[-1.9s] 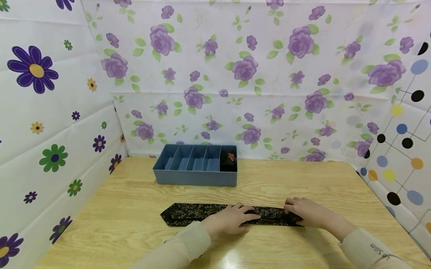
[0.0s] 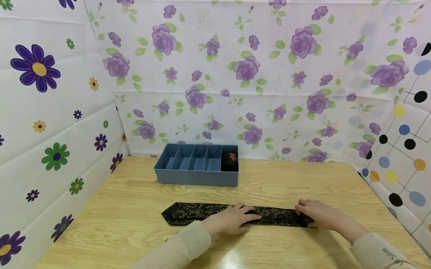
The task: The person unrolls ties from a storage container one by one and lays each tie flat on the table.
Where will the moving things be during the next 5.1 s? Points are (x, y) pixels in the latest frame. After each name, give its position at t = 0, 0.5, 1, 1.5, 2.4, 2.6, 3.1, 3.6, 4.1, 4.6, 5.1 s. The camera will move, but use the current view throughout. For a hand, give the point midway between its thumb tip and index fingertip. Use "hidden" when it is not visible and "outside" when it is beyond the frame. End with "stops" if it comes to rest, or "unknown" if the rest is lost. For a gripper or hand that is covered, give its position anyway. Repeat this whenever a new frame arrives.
right hand: (297, 221) (298, 220) (293, 220) (292, 219) (294, 221) (294, 219) (296, 220) (299, 218) (300, 219) (303, 219) (309, 217)

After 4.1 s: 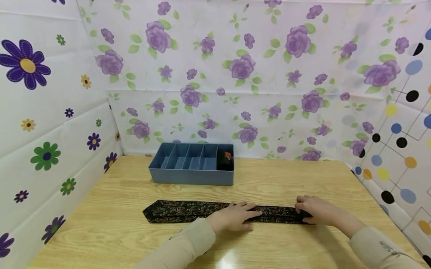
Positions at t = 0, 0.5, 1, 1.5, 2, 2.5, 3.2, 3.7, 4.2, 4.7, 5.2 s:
right hand: (295, 217) (297, 217) (303, 216) (307, 218) (307, 218) (310, 219) (315, 219) (312, 219) (305, 218) stops

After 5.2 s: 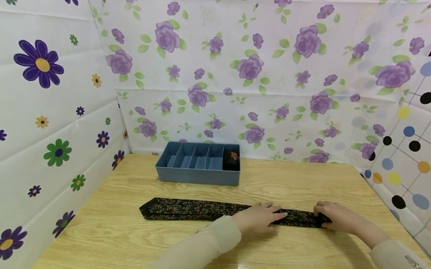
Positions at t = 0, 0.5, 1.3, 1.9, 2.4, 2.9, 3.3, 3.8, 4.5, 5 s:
right hand: (312, 222) (314, 222) (319, 220) (323, 223) (328, 224) (329, 224) (334, 223) (335, 222) (336, 219) (339, 221)

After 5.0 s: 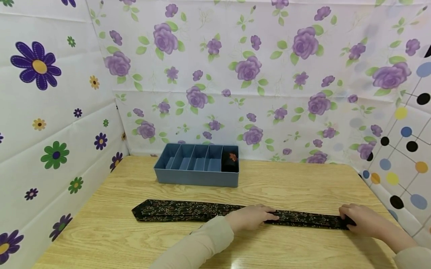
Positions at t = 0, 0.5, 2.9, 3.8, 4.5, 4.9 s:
black tie with small floral pattern: (242, 214) (245, 214) (251, 214) stops
left hand: (267, 220) (267, 219) (263, 227) (242, 216) (222, 190) (212, 178)
right hand: (338, 222) (341, 222) (344, 212) (311, 197) (289, 185) (273, 179)

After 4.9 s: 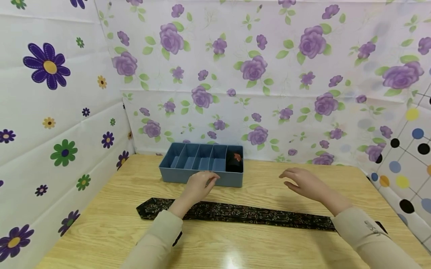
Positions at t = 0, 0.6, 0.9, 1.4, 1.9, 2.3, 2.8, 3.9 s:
left hand: (216, 178) (209, 164) (209, 157) (211, 158) stops
right hand: (277, 180) (256, 171) (246, 166) (234, 166) (227, 157) (226, 160) (227, 161) (227, 164)

